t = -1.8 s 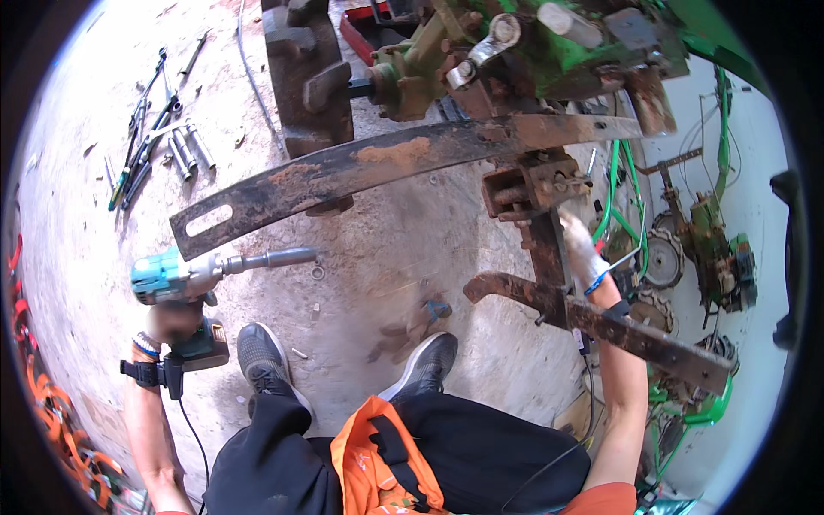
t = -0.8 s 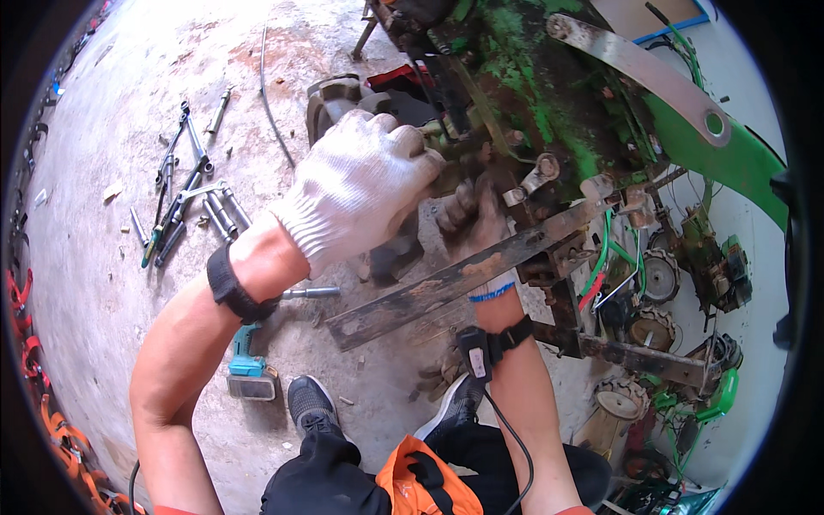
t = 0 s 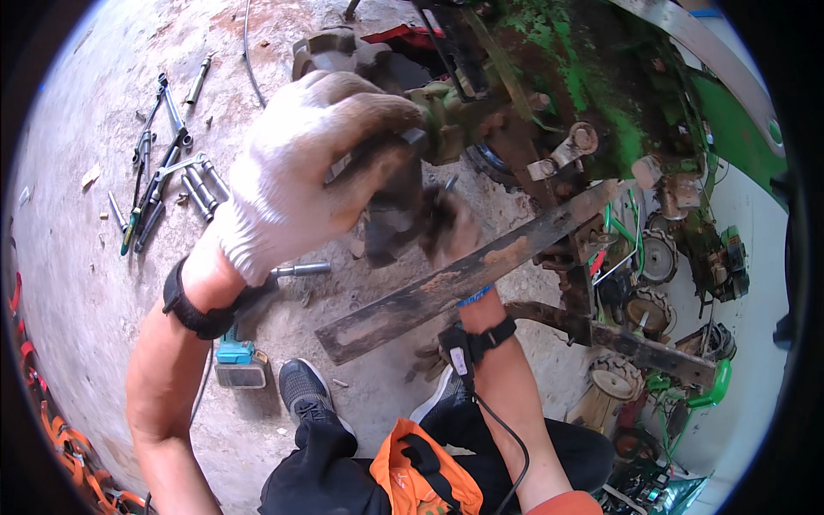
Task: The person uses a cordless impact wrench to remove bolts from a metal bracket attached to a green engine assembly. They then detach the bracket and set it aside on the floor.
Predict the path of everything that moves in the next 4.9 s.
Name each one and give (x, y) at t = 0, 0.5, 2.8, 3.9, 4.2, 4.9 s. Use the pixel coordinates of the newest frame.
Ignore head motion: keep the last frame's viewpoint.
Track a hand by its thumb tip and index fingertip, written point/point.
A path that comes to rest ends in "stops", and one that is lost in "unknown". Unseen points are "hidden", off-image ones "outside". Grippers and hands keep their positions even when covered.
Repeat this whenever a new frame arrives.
left hand: (381, 145)/(408, 113) (282, 283)/(289, 280) (330, 278)/(344, 259) (315, 280)/(299, 255) (328, 287)/(316, 263) (359, 287)/(355, 262)
right hand: (433, 193)/(419, 194) (417, 276)/(420, 271) (365, 246)/(351, 236) (426, 226)/(440, 195) (471, 211)/(489, 177) (472, 199)/(491, 151)

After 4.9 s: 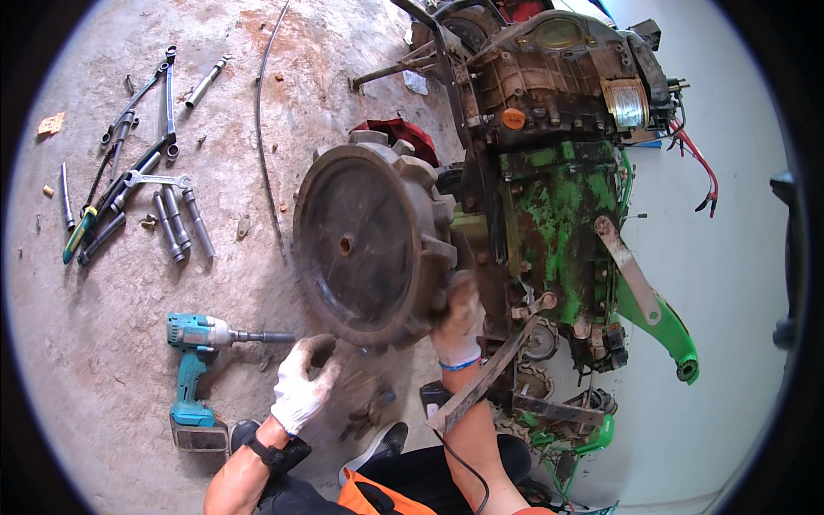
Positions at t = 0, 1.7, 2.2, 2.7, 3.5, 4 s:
right hand: (432, 302)/(458, 270) (489, 320)/(531, 319) (494, 324)/(526, 323) (494, 315)/(507, 307) (466, 341)/(448, 323) (509, 343)/(491, 338)

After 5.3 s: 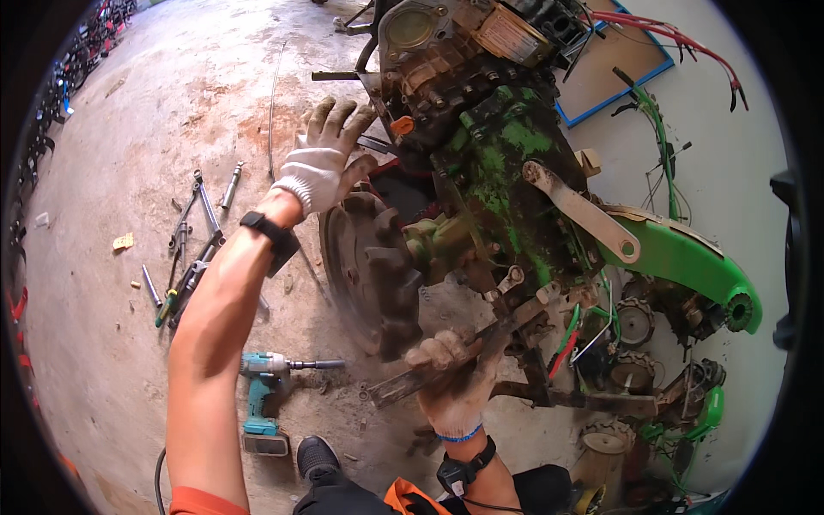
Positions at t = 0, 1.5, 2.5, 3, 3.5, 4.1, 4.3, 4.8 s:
green tiller engine assembly: (502, 174) (502, 174) (502, 174) (482, 203) (474, 165) (450, 163) (438, 164) (435, 164)
rusty hooked depth bar with holes: (579, 400) (579, 400) (579, 400) (589, 394) (566, 359) (511, 368) (500, 392) (491, 446)
left hand: (367, 160)/(364, 112) (262, 420)/(235, 390) (366, 364)/(366, 338) (354, 323)/(341, 291) (383, 307)/(353, 282) (346, 307)/(331, 291) (321, 301)/(313, 298) (291, 333)/(299, 303)
right hand: (505, 329)/(474, 354) (396, 361)/(396, 340) (527, 418)/(521, 387) (501, 408)/(504, 368) (498, 401)/(500, 354) (481, 414)/(473, 364) (484, 422)/(466, 379) (481, 437)/(470, 388)

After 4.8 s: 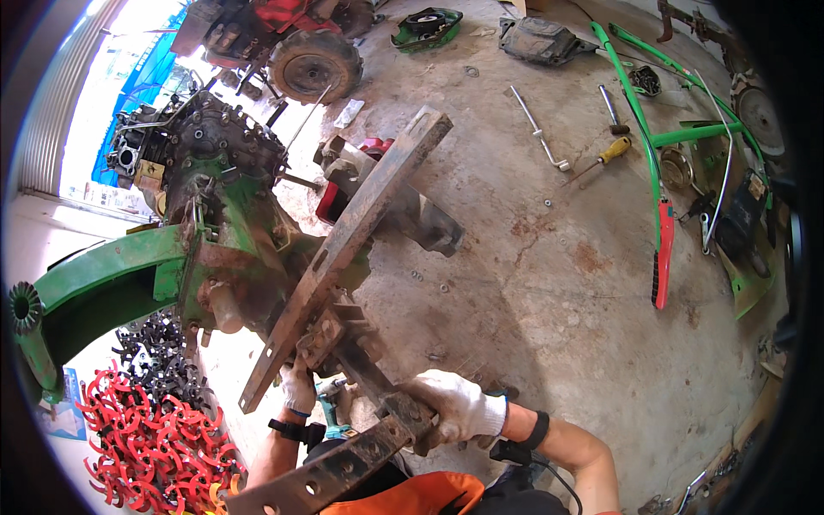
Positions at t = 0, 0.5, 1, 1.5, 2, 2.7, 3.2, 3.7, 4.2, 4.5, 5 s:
green tiller engine assembly: (238, 238) (228, 232) (232, 237) (229, 245) (223, 251) (232, 252) (244, 231) (253, 212) (282, 184) (297, 175) (314, 152)
rusty hooked depth bar with holes: (348, 463) (347, 462) (389, 461) stops
left hand: (306, 366)/(301, 344) (308, 376)/(306, 350) (312, 365)/(310, 350) (317, 385)/(315, 376) (320, 387)/(321, 380) (315, 386)/(317, 378) (308, 352)/(309, 350) (318, 344)/(311, 330) (326, 336)/(325, 319) (327, 336)/(330, 313) (337, 328)/(343, 312)
right hand: (418, 450)/(393, 392) (420, 455)/(395, 391) (404, 316)/(387, 291) (291, 212)/(287, 201) (312, 228)/(312, 216) (287, 212)/(284, 209) (396, 306)/(386, 283) (300, 284)/(301, 242) (304, 275)/(334, 234) (320, 253)/(347, 221) (363, 225)/(361, 178)

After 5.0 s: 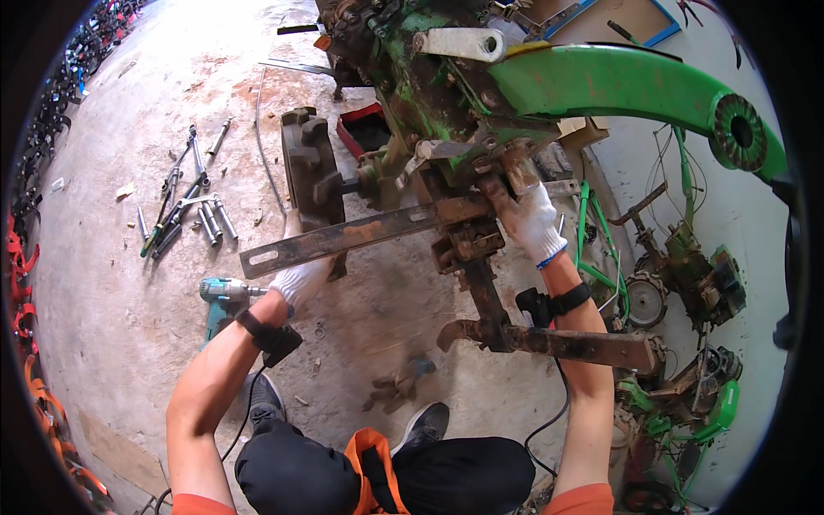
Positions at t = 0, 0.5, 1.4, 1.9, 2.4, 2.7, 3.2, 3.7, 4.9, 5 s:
green tiller engine assembly: (451, 97) (435, 97) (443, 96) (455, 106) (451, 108) (445, 115) (449, 104) (456, 102) (425, 75) (425, 75)
rusty hooked depth bar with holes: (554, 342) (554, 342) (554, 342) (554, 342) (554, 342) (554, 342) (554, 342) (554, 342) (531, 341) (528, 341)
left hand: (337, 233)/(336, 221) (338, 244)/(319, 216) (337, 245)/(315, 209) (333, 243)/(337, 227) (319, 238)/(315, 219) (319, 238)/(315, 228) (332, 236)/(314, 216) (335, 241)/(337, 222) (265, 326)/(268, 312) (266, 327)/(270, 313)
right hand: (486, 185)/(500, 159) (489, 181)/(488, 163) (499, 188)/(498, 166) (470, 179)/(486, 170) (476, 172)/(483, 171) (455, 183)/(475, 176) (463, 179)/(473, 176) (475, 189)/(488, 170) (560, 306)/(552, 301) (578, 312)/(551, 311)

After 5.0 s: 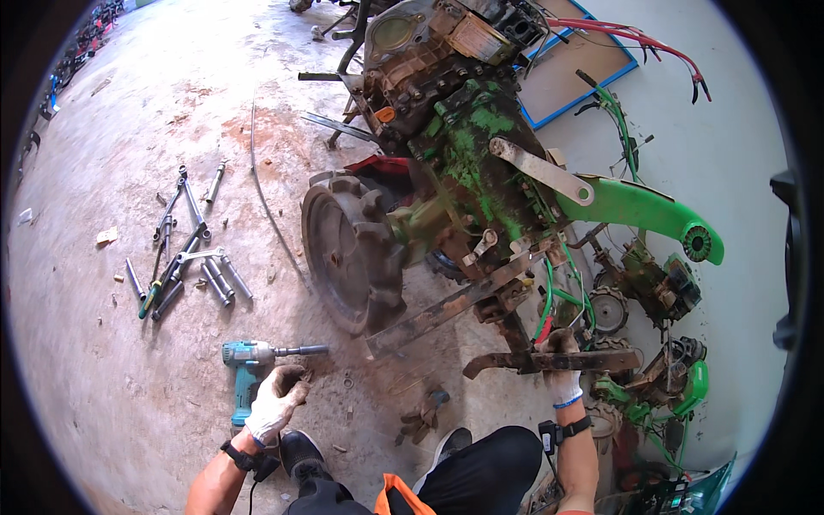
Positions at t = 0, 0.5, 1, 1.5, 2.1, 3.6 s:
rusty hooked depth bar with holes: (556, 362) (556, 359) (558, 347) (557, 350) (554, 359) (579, 353)
left hand: (305, 387)/(303, 372) (323, 392)/(319, 378) (326, 392)/(323, 379) (326, 392)/(324, 378) (328, 389)/(325, 375) (341, 359)/(342, 350)
right hand: (575, 334)/(554, 336) (598, 338)/(565, 359) (578, 335)/(558, 349) (585, 337)/(561, 347) (599, 338)/(574, 336) (570, 330)/(530, 335)

